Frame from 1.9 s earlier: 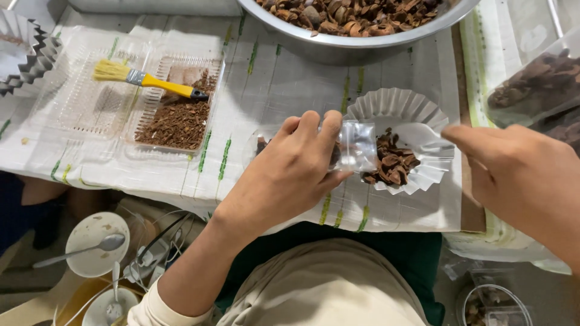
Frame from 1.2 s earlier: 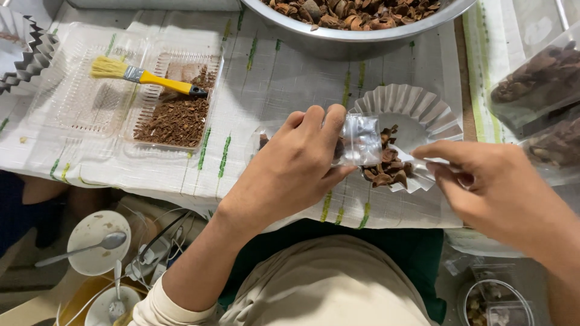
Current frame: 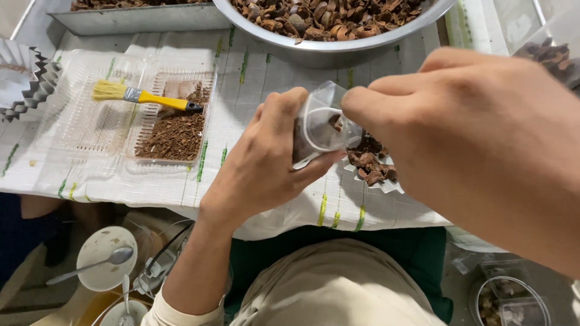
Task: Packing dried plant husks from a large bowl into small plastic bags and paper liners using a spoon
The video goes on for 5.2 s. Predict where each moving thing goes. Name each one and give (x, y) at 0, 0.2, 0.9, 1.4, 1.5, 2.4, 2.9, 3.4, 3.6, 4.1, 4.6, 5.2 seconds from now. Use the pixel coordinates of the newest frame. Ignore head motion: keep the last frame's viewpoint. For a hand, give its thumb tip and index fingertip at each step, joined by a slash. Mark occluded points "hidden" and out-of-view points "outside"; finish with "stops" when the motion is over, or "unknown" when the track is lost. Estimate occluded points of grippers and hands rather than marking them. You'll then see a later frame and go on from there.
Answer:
small clear plastic bag of husks: (319, 129) (301, 127) (335, 154) (334, 148) (338, 149) (344, 154) (324, 136) (327, 141) (317, 137) (293, 119) (304, 120) (336, 149)
white plastic spoon: (391, 86) (388, 73) (416, 139) (419, 149) (431, 131) (401, 160) (408, 154) (402, 131) (370, 121) (330, 108) (382, 115) (416, 108)
left hand: (342, 159)/(309, 103) (323, 151)/(289, 107) (347, 177)/(319, 147) (348, 174)/(323, 139) (350, 177)/(324, 140) (357, 176)/(331, 147) (339, 167)/(305, 120) (346, 174)/(313, 126) (339, 169)/(311, 120) (319, 147)/(293, 109) (320, 149)/(289, 124) (344, 176)/(323, 140)
right hand: (444, 127)/(430, 136) (466, 71)/(482, 51) (457, 157)/(428, 139) (455, 167)/(435, 146) (462, 157)/(447, 135) (431, 187)/(405, 157) (444, 177)/(416, 155) (426, 141)/(402, 128) (402, 152)/(391, 155) (522, 61)/(542, 62) (429, 125)/(397, 118) (452, 122)/(430, 106)

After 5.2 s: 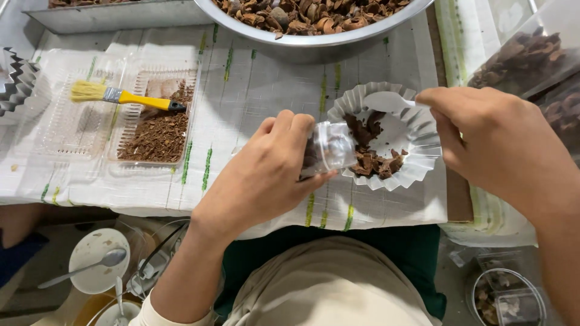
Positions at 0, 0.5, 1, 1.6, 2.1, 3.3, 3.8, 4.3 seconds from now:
small clear plastic bag of husks: (326, 148) (328, 144) (331, 150) (338, 153) (339, 149) (332, 129) (292, 120) (301, 131)
white plastic spoon: (408, 103) (404, 105) (429, 110) (399, 157) (402, 162) (454, 92) (451, 77) (446, 59)
left hand: (335, 176)/(312, 139) (336, 173)/(311, 141) (335, 176)/(312, 148) (343, 172)/(316, 157) (342, 173)/(319, 149) (348, 159)/(312, 114) (319, 151)/(286, 109) (320, 164)/(281, 125)
right hand: (445, 117)/(422, 102) (446, 113)/(415, 103) (472, 122)/(438, 108) (440, 173)/(410, 149) (434, 176)/(407, 159) (493, 109)/(464, 82) unknown

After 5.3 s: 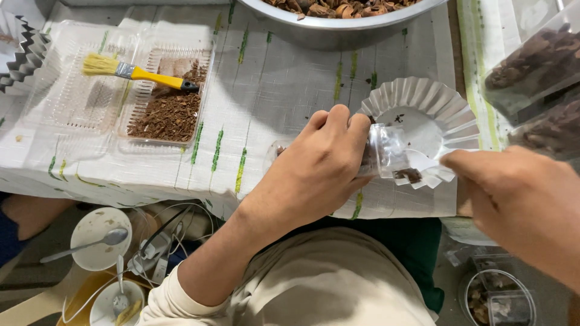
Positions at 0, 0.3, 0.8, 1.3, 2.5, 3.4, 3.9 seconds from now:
small clear plastic bag of husks: (377, 152) (378, 149) (347, 120) (341, 124) (319, 119) (393, 148) (392, 142)
white plastic spoon: (433, 164) (420, 163) (427, 144) (413, 106) (402, 120) (415, 112) (425, 99)
white fluted liner cup: (420, 131) (420, 131) (420, 131) (420, 131) (399, 116) (395, 112) (399, 108)
left hand: (379, 168)/(347, 156) (375, 171)/(353, 146) (365, 155)/(326, 113) (363, 169)/(329, 109) (343, 155)/(307, 118) (395, 179)/(374, 144) (394, 174)/(371, 142)
right hand: (485, 179)/(447, 172) (446, 182)/(448, 186) (455, 165)/(438, 147) (459, 107)/(425, 104) (425, 122)/(414, 122) (432, 118)/(424, 121) (440, 110)/(433, 102)

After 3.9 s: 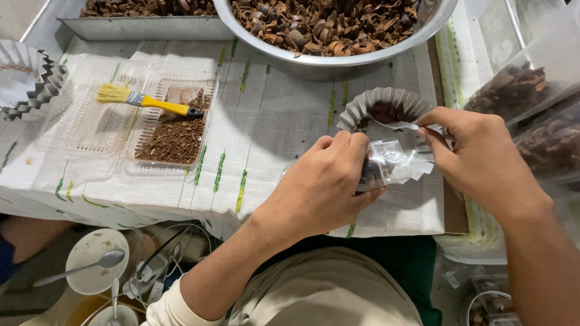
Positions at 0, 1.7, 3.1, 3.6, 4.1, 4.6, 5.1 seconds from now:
small clear plastic bag of husks: (381, 165) (300, 126) (327, 132) (328, 133) (320, 126) (318, 114) (291, 112)
white plastic spoon: (410, 126) hidden (416, 118) (422, 103) (440, 101) (384, 83) (416, 121)
white fluted liner cup: (387, 133) (384, 133) (408, 123) (405, 111) (400, 112) stops
left hand: (384, 193)/(362, 164) (321, 160)/(292, 125) (337, 162)/(310, 123) (340, 162)/(311, 124) (335, 155)/(303, 120) (340, 142)/(309, 112) (314, 119)/(290, 99)

